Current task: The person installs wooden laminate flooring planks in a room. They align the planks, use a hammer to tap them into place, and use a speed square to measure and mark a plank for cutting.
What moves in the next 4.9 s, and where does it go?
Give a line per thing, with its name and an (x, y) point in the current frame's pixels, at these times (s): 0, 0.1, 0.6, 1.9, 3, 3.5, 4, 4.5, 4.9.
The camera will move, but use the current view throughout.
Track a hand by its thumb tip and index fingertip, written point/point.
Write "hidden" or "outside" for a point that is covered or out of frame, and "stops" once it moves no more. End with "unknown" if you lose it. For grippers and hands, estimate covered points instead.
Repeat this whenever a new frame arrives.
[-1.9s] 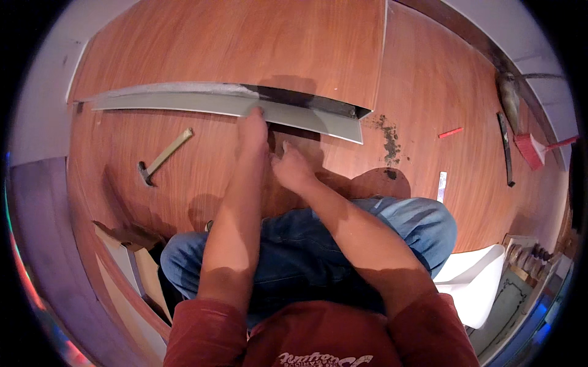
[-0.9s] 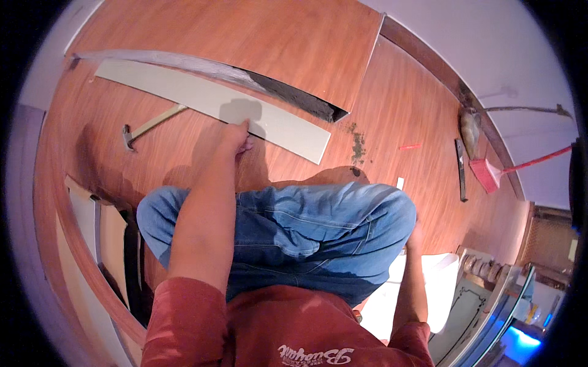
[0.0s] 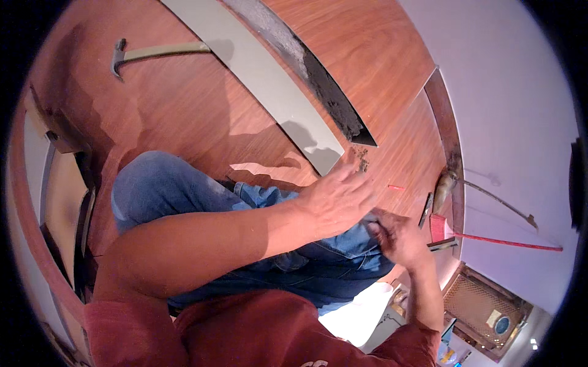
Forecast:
metal L-shaped try square: (432, 246) (434, 244) (425, 256) (381, 197) (381, 200) (384, 195) (385, 202) (370, 192) (382, 193)
left hand: (360, 201)/(369, 189) (344, 199)/(351, 190) (350, 199)/(347, 186) (323, 238)/(318, 224) (323, 236)/(317, 220) (321, 231)/(314, 218) stops
right hand: (380, 227)/(377, 210) (377, 219)/(374, 201) (374, 204)/(371, 188) (362, 145)/(355, 133) (359, 144)/(350, 129) (354, 140)/(347, 125) (367, 151)/(359, 137) (360, 149)/(354, 135) (354, 142)/(348, 125)

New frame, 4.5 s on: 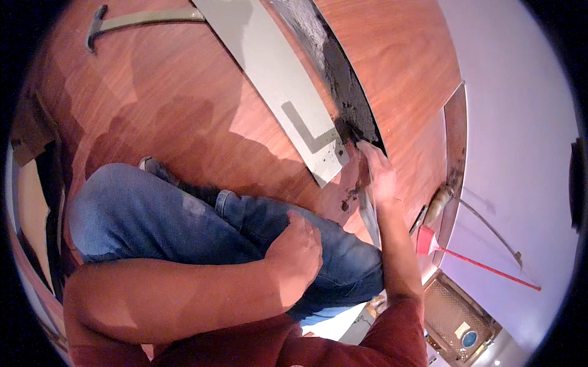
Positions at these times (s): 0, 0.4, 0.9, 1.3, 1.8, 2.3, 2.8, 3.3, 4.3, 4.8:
metal L-shaped try square: (369, 213) (383, 219) (387, 214) (370, 199) (404, 216) (397, 212) (397, 205) (431, 222) (342, 226) (327, 200)
left hand: (309, 254)/(305, 235) (310, 258)/(305, 237) (315, 256)/(307, 238) (315, 257)/(308, 238) (315, 257)/(309, 238) (313, 255)/(307, 238) (314, 254)/(307, 238) (306, 208)/(303, 197) (291, 195)/(296, 174) (303, 210)/(304, 196)
right hand: (367, 164)/(364, 148) (363, 157)/(360, 137) (362, 147)/(359, 129) (359, 148)/(354, 130) (380, 162)/(378, 151) (374, 157)/(371, 142) (371, 154)/(369, 143) (390, 168)/(389, 159) (356, 178)/(358, 159) (345, 159)/(346, 139)

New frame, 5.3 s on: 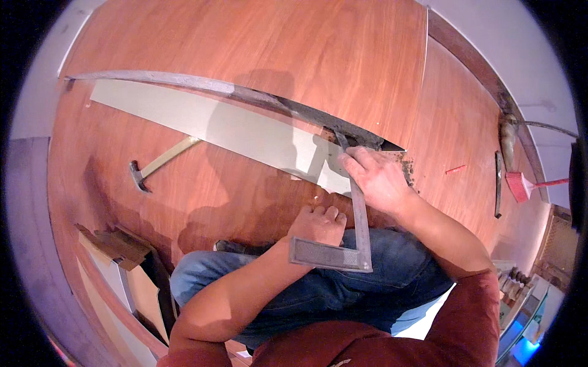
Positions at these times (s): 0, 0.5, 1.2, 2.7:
metal L-shaped try square: (361, 222) (367, 216) (378, 214) (389, 216)
left hand: (338, 233)/(336, 221) (340, 232)/(337, 223) (344, 235)/(343, 222) (342, 246)/(342, 227)
right hand: (358, 172)/(345, 156) (362, 173)/(349, 156) (367, 173)/(356, 156) (383, 174)/(372, 160)

